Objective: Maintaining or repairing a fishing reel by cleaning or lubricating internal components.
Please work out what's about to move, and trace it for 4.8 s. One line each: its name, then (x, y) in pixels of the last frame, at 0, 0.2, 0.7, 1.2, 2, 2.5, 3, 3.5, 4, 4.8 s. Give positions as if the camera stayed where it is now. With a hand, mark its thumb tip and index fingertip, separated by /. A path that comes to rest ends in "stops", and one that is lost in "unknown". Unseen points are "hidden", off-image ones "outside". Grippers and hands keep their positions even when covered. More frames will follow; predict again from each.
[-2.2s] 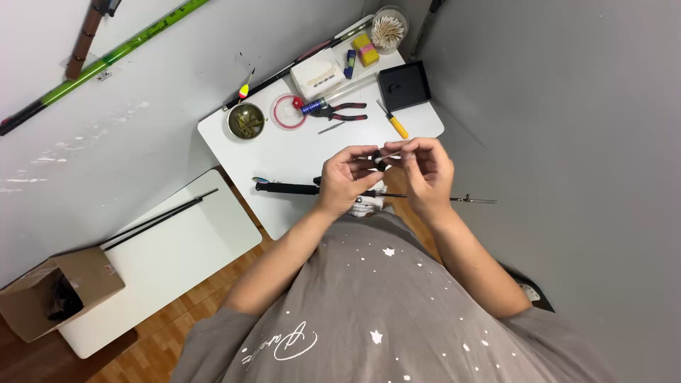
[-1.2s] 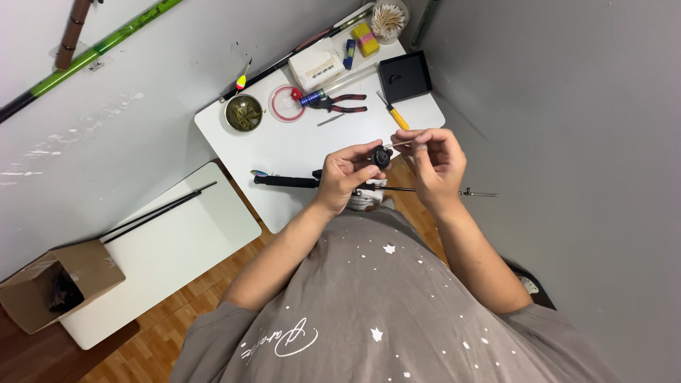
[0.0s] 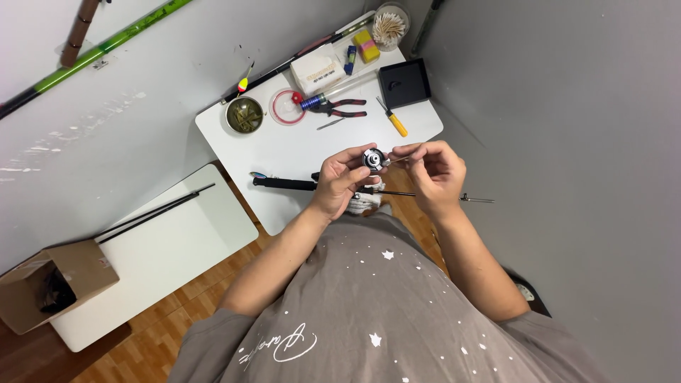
round black reel drag knob: (373, 160) (375, 161) (380, 163) (387, 171) (382, 160) (383, 162) (382, 161) (386, 166) (380, 160) (375, 154)
left hand: (365, 169)/(375, 145) (367, 170)/(375, 146) (371, 173)/(382, 149) (375, 178)/(388, 157) (378, 172)/(384, 149) (378, 174)/(382, 149) (379, 175)/(381, 150) (381, 178)/(386, 153) (375, 173)/(380, 148) (374, 169)/(370, 145)

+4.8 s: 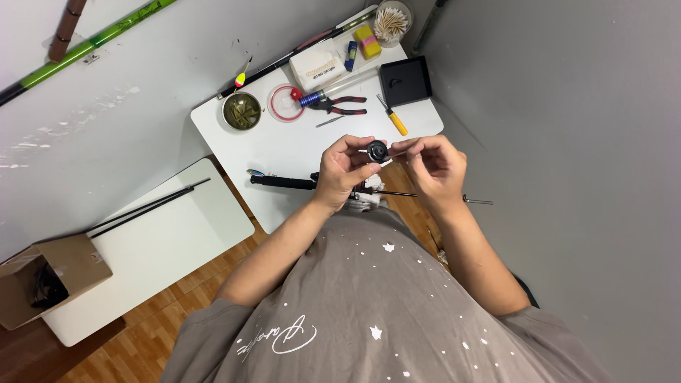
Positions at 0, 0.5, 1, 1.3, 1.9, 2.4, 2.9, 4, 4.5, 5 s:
round black reel drag knob: (377, 151) (377, 151) (382, 160) (383, 160) (379, 156) (375, 153) (367, 148) (362, 149) (367, 151) (369, 155)
left hand: (375, 166)/(372, 142) (377, 166)/(370, 145) (379, 172)/(379, 148) (378, 172)/(380, 149) (376, 169)/(377, 145) (372, 166)/(372, 142) (366, 163)/(364, 139) (358, 161)/(358, 139) (364, 165)/(362, 143) (370, 169)/(362, 148)

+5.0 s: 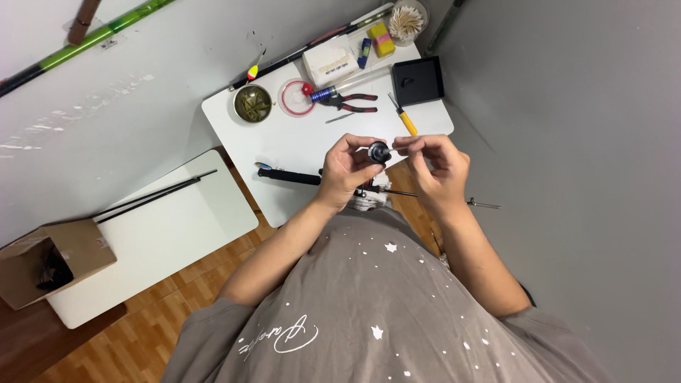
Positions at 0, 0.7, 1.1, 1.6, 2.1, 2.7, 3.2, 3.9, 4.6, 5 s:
round black reel drag knob: (379, 152) (354, 149) (331, 150) (345, 156) (367, 160) (368, 174) stops
wooden cotton swab: (403, 148) (398, 136) (384, 155) (375, 132) stops
left hand: (379, 167)/(372, 145) (354, 158)/(353, 139) (337, 157)/(332, 142) (352, 168)/(344, 146) (366, 171)/(373, 150) (342, 168)/(332, 137) (351, 174)/(342, 155) (349, 181)/(343, 156) (351, 187)/(343, 155) (353, 190)/(350, 155)
right hand: (413, 147)/(413, 146) (408, 123)/(409, 115) (383, 146)/(385, 142) (377, 127)/(383, 119) (366, 168)/(374, 145) (371, 184)/(373, 162) stops

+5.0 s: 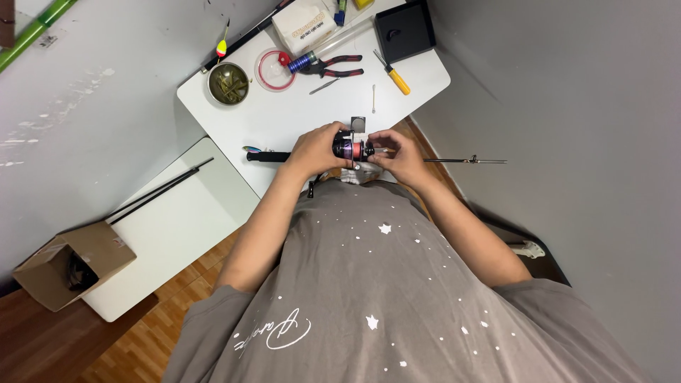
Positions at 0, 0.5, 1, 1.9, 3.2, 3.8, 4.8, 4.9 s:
round black reel drag knob: (368, 150) (368, 150) (368, 151) (349, 111) (334, 109) stops
wooden cotton swab: (373, 98) (373, 98) (373, 98) (373, 98) (354, 98) (348, 98) (356, 105) (356, 105)
left hand: (353, 168)/(346, 130) (353, 167)/(345, 129) (353, 167)/(344, 130) (343, 117)/(350, 110) (332, 115)/(339, 109) stops
right hand: (371, 158)/(371, 138) (371, 158)/(372, 137) (373, 152)/(374, 136) (364, 112)/(378, 63) (367, 99)/(352, 96) (359, 104)/(347, 97) (364, 108)/(353, 103) (364, 108)/(353, 103)

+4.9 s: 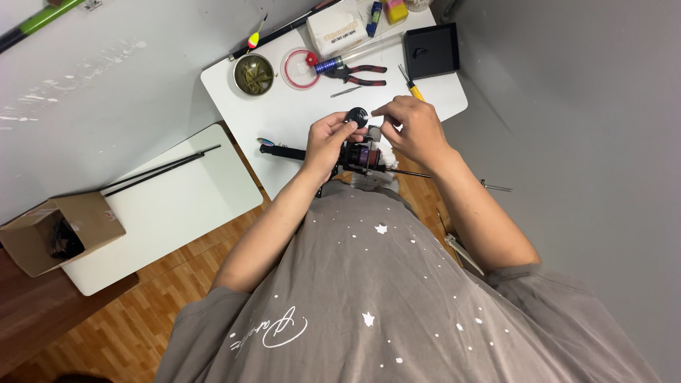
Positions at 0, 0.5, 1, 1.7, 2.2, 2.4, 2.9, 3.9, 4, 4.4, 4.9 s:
round black reel drag knob: (358, 117) (356, 115) (357, 119) (359, 123) (364, 125) stops
left hand: (354, 123)/(361, 116) (355, 124)/(358, 114) (361, 128)/(360, 108) (364, 132)/(363, 108) (372, 138)/(369, 110) stops
right hand: (387, 119)/(377, 113) (387, 119)/(376, 114) (387, 120)/(377, 115) (389, 121)/(379, 118) (384, 127)/(373, 119) (381, 129)/(376, 123) (380, 129)/(377, 120) (382, 128)/(377, 123) (384, 132)/(382, 128) (384, 128)/(378, 124) (387, 130)/(383, 129)

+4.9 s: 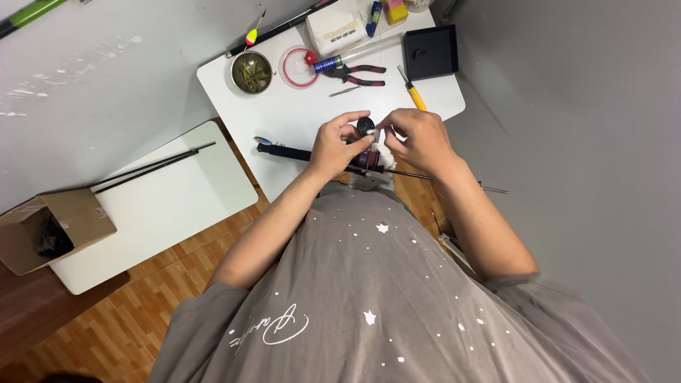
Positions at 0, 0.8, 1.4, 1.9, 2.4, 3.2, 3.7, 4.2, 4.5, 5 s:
round black reel drag knob: (365, 126) (365, 123) (370, 127) (371, 130) (366, 129) (350, 128) (365, 133) (399, 146) (393, 157) (385, 159)
wooden cotton swab: (380, 129) (382, 120) (385, 118) (387, 124) (380, 121) (392, 97) stops
left hand: (372, 139)/(370, 115) (372, 137)/(370, 112) (374, 140)/(375, 114) (374, 146)/(378, 120) (370, 143)/(371, 119) (344, 123)/(350, 135) (356, 123)/(367, 137) (375, 132)/(374, 133) (362, 142)/(364, 124) (362, 151)/(359, 134)
right hand: (389, 131)/(385, 129) (392, 124)/(383, 117) (395, 121)/(387, 116) (396, 126)/(389, 121) (390, 124)/(381, 118) (395, 100)/(405, 90) (363, 147)/(359, 122) (393, 159)/(400, 139) (387, 170)/(397, 151) (380, 171)/(389, 152)

